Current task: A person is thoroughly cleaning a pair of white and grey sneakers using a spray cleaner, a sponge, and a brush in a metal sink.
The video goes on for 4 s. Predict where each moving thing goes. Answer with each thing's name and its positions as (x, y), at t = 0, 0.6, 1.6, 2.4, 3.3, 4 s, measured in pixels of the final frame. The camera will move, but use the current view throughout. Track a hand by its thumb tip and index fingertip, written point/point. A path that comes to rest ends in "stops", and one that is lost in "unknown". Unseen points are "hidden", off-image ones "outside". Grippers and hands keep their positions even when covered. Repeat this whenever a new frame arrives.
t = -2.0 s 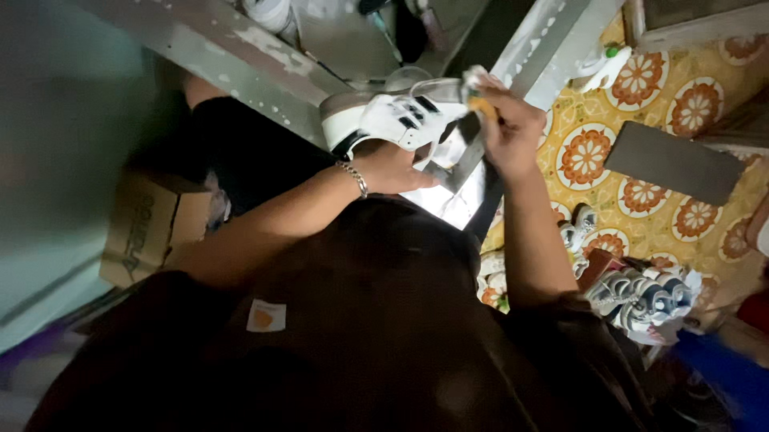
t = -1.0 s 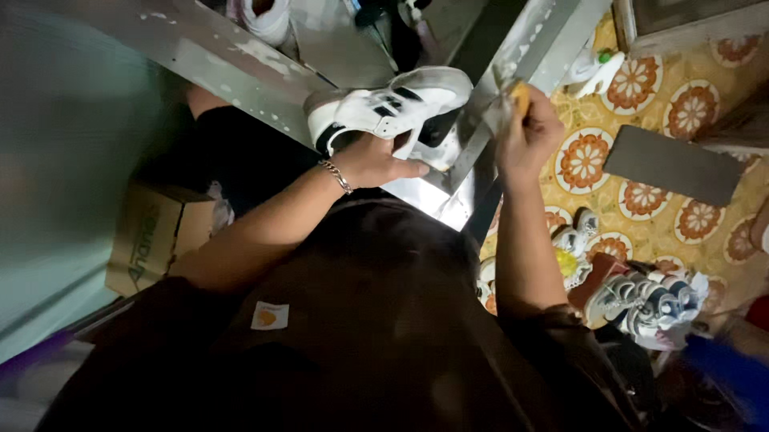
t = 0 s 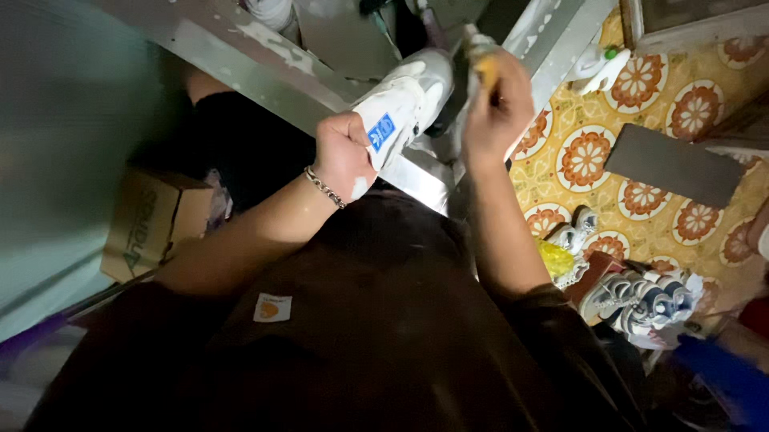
white sneaker with black stripes: (399, 108) (388, 95) (381, 79) (375, 79) (382, 79) (380, 83)
yellow and green sponge: (483, 62) (397, 101) (398, 99) (409, 117) (402, 133) (408, 123)
left hand: (367, 137)/(403, 105) (357, 127)/(380, 97) (307, 12)/(369, 30) (390, 160)/(381, 116) (386, 156)/(380, 111) (391, 157)/(380, 107)
right hand: (475, 73)/(480, 63) (398, 115)/(387, 107) (400, 126)/(388, 110) (401, 139)/(394, 136) (398, 154)/(392, 144) (407, 135)/(397, 130)

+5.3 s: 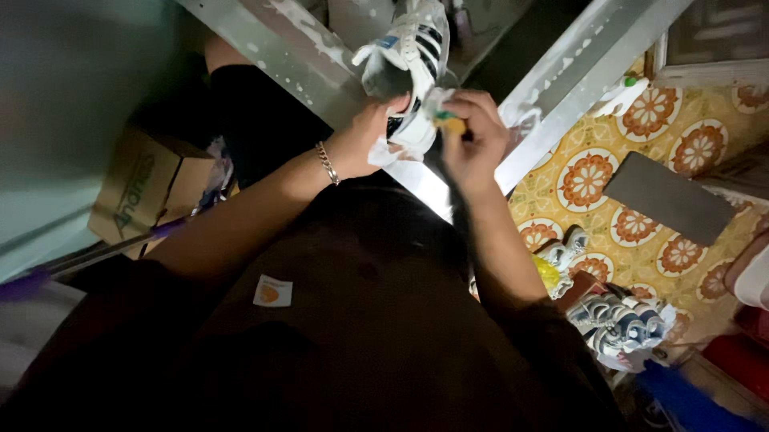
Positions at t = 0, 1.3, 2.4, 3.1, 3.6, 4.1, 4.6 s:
white sneaker with black stripes: (411, 74) (381, 73) (480, 91) (483, 105) (458, 106) (406, 121) (418, 123)
yellow and green sponge: (447, 115) hidden (503, 120) (511, 105) (476, 128) (451, 124) (488, 103)
left hand: (409, 153)/(412, 101) (385, 148)/(367, 103) (474, 129)/(466, 118) (471, 134)/(460, 128) (446, 136)/(456, 107) (475, 67)/(448, 82) (464, 30)/(467, 50)
right hand: (442, 126)/(430, 121) (427, 73)/(440, 81) (499, 112)/(498, 111) (513, 106)/(504, 112) (484, 147)/(474, 133) (473, 134)/(465, 125) (481, 118)/(475, 112)

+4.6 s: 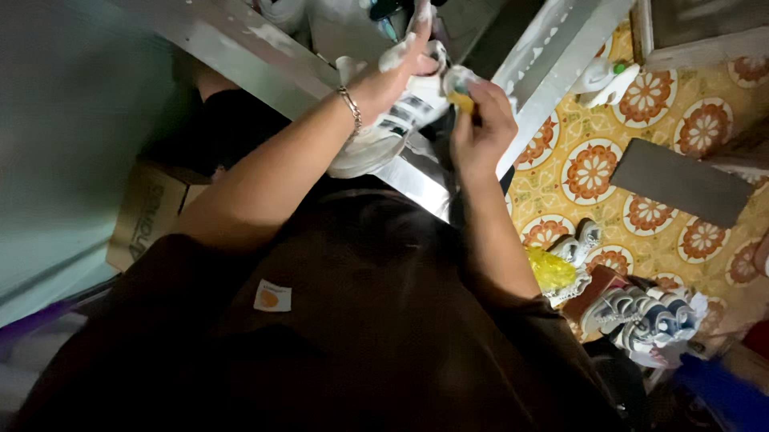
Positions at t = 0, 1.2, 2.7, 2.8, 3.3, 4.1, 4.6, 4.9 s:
white sneaker with black stripes: (396, 118) (387, 108) (378, 111) (392, 109) (392, 62) (430, 64) (419, 55) (433, 60)
yellow and green sponge: (460, 91) (418, 121) (433, 112) (444, 114) (472, 94) (408, 126) (410, 84) (415, 113)
left hand: (422, 22)/(437, 45) (430, 70)/(405, 77) (349, 41)/(329, 48) (329, 34)/(312, 27) (330, 33)/(356, 24) (417, 31)/(434, 36) (394, 28)/(414, 14) (416, 20)/(421, 39)
right hand: (455, 106)/(449, 101) (419, 137)/(410, 131) (412, 156)/(427, 100) (421, 157)/(432, 104) (475, 111)/(488, 81) (404, 123)/(411, 138) (406, 88)/(414, 116) (433, 121)/(428, 117)

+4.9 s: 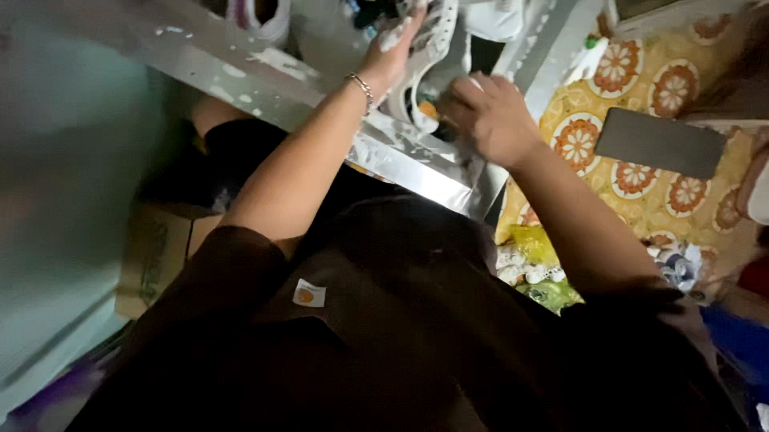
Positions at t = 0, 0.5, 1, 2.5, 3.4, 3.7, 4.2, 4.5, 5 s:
white sneaker with black stripes: (439, 54) (449, 52) (387, 32) outside outside outside outside outside outside
yellow and green sponge: (430, 108) (432, 108) (470, 29) hidden hidden hidden hidden hidden hidden
left hand: (421, 16)/(422, 35) (435, 18)/(441, 26) outside outside outside outside outside outside outside
right hand: (449, 113)/(444, 111) (441, 126)/(446, 130) (492, 31)/(470, 43) (486, 0)/outside outside outside (432, 8)/(429, 6) (441, 5)/outside (433, 19)/(431, 8)

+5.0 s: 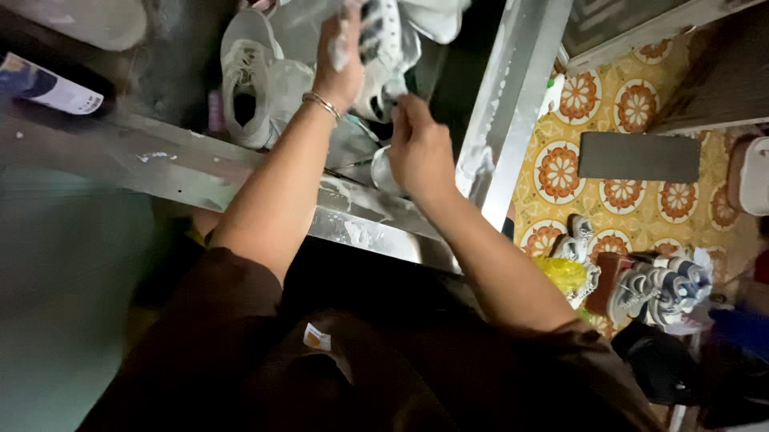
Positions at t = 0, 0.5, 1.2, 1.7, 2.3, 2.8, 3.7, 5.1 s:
white sneaker with black stripes: (387, 50) (409, 66) (411, 58) (384, 43) (400, 54) (386, 46) (405, 70) (405, 57)
black-handled scrub brush: (398, 86) (437, 79) (438, 76) (394, 98) (425, 81) (398, 85) (433, 75) (425, 56)
left hand: (349, 17)/outside (401, 57)/(391, 21) (388, 60)/(388, 21) (358, 30)/(356, 2) (366, 33)/(375, 10) (358, 27)/(361, 1) (402, 55)/(393, 23) (374, 34)/(393, 29)
right hand: (402, 114)/(398, 104) (430, 79)/(422, 72) (427, 78)/(419, 72) (404, 117)/(399, 115) (416, 86)/(411, 84) (399, 108)/(395, 101) (437, 100)/(438, 91) (411, 68)/(399, 64)

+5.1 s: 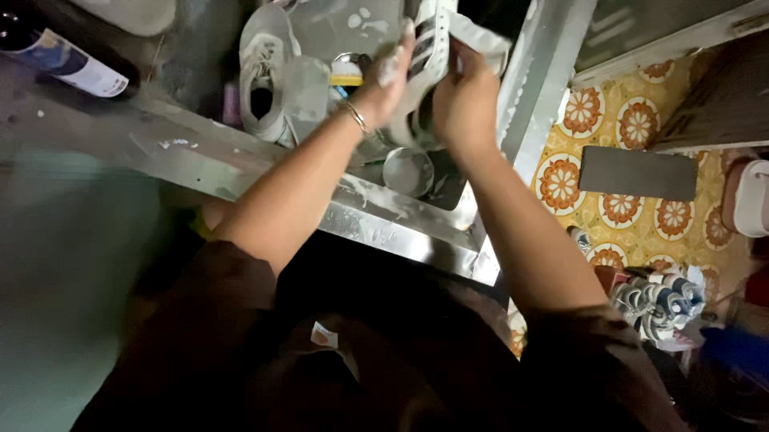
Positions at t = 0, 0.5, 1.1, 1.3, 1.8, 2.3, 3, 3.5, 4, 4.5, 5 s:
white sneaker with black stripes: (430, 60) (405, 53) (412, 65) (409, 54) (417, 61) (347, 95) (381, 150) (424, 211) (429, 202) (405, 214) (399, 234)
black-handled scrub brush: (457, 60) (425, 61) (450, 72) (424, 75) (451, 70) (438, 164) (457, 139) (499, 142) (497, 135) (479, 151) (424, 176)
left hand: (402, 35)/(419, 32) (374, 15)/outside (396, 47)/(388, 4) (370, 19)/outside (389, 36)/(389, 14) (306, 60)/(322, 58) (358, 186)/(363, 151) (399, 213)/(403, 176) (401, 212)/(397, 203) (348, 243)/(346, 230) (394, 262)/(350, 209)
right hand: (442, 71)/(430, 66) (422, 92)/(420, 88) (440, 77)/(434, 72) (427, 98)/(423, 94) (440, 84)/(434, 79) (470, 186)/(460, 180) (469, 163)/(475, 155) (471, 175)/(482, 180) (467, 182)/(477, 172) (459, 200)/(464, 181) (474, 218)/(449, 173)

